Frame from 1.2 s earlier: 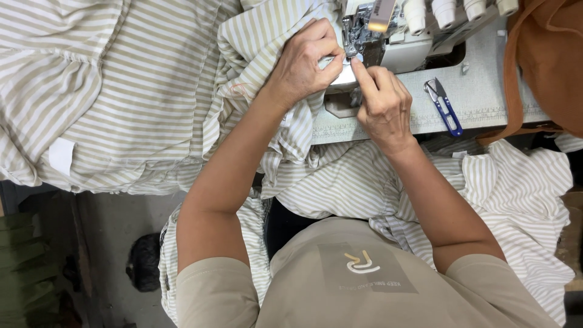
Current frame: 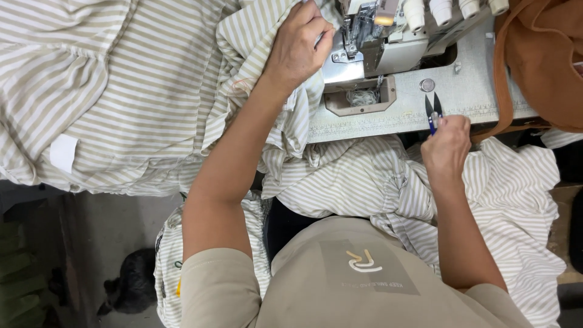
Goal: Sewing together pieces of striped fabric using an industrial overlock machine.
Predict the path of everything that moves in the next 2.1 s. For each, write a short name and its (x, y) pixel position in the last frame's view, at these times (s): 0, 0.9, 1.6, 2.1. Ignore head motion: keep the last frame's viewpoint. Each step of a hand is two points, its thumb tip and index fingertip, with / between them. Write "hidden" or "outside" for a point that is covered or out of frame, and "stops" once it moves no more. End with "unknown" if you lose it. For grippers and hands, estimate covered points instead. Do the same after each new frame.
blue thread snips: (435, 118) hidden (436, 139) (436, 139)
beige and white striped garment: (258, 68) (248, 66) (271, 114) (278, 223)
left hand: (331, 26)/(325, 35) (290, 44)/(304, 36) (314, 134)/(314, 129) (148, 227)/(123, 227)
right hand: (444, 124)/(443, 128) (352, 48)/(350, 45) (378, 101)/(383, 84) (371, 269)/(379, 259)

